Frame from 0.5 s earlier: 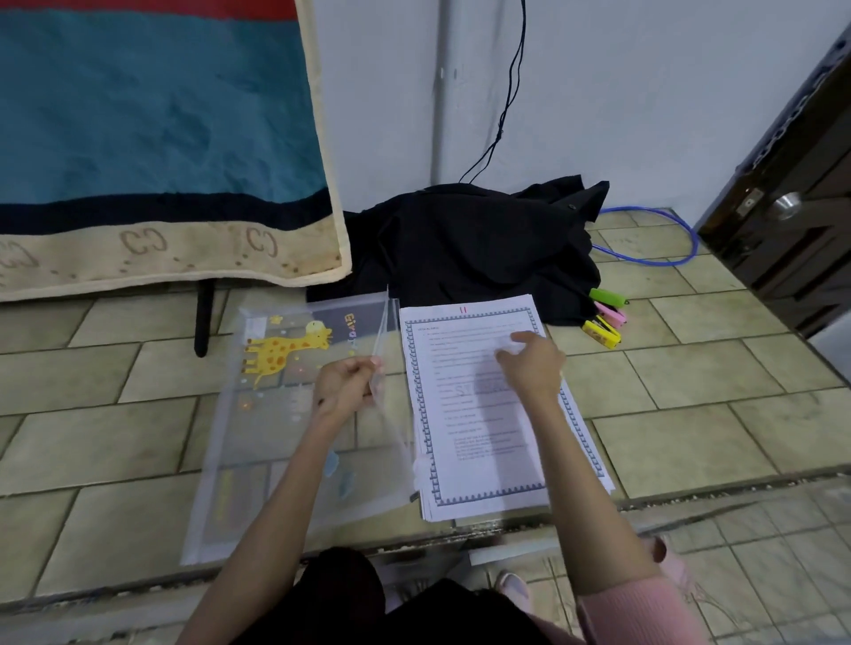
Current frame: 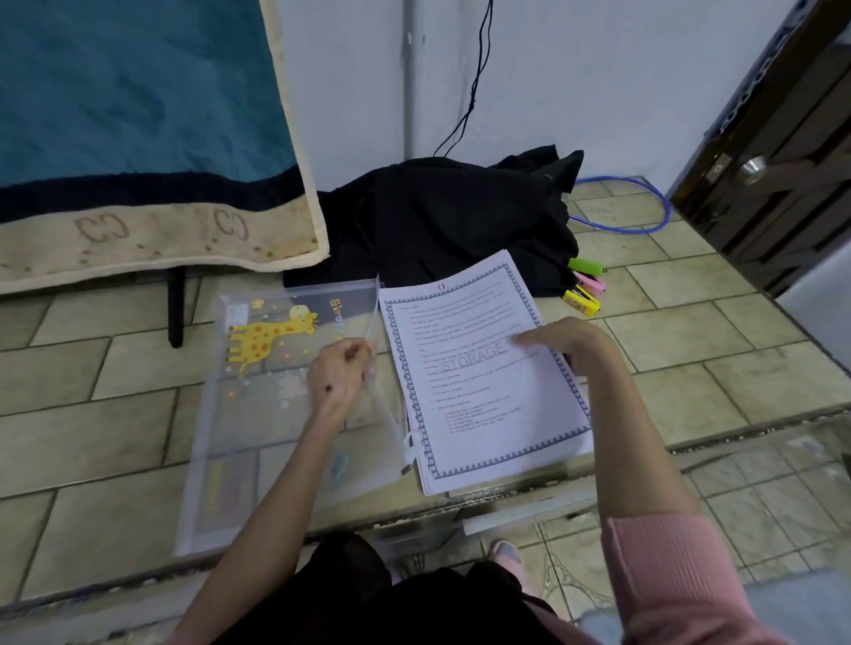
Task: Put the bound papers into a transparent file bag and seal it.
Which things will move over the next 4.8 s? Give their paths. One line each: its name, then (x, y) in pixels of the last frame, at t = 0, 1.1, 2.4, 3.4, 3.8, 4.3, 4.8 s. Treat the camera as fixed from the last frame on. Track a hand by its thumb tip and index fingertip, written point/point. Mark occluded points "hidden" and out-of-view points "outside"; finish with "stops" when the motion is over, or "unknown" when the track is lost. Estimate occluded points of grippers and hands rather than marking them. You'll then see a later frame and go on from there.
bound white papers with decorative border: (481, 371) (501, 372) (384, 394) (429, 353) (418, 272) (424, 279) (453, 283)
transparent zip file bag with giraffe print: (289, 406) (301, 418) (343, 400) (431, 355) (416, 266) (420, 275) (447, 281)
left hand: (365, 343)/(376, 348) (384, 356)/(393, 373) (428, 354)/(415, 332) (336, 247)/(272, 228) (302, 241)/(294, 239) (226, 183)/(166, 182) (575, 175)/(576, 168)
right hand: (506, 341)/(530, 347) (523, 347)/(511, 345) (437, 350)/(414, 361) (460, 288)/(445, 294) (545, 145)/(543, 102) (563, 200)/(560, 185) (578, 189)/(570, 185)

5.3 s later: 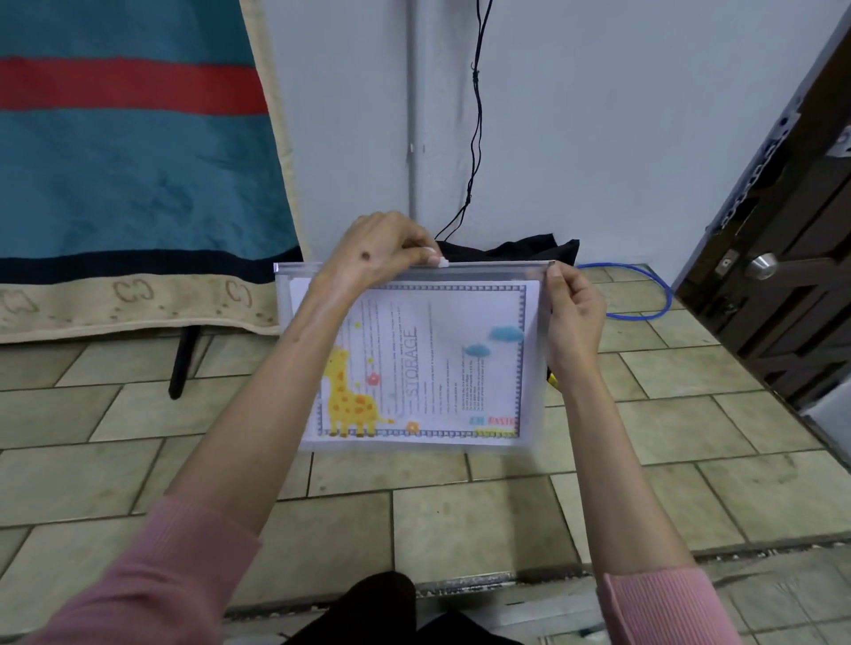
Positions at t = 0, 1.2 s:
bound white papers with decorative border: (418, 360) (407, 433)
transparent zip file bag with giraffe print: (415, 358) (407, 432)
left hand: (445, 256)/(441, 256) (305, 387)/(299, 382)
right hand: (550, 268)/(540, 269) (511, 411)/(514, 378)

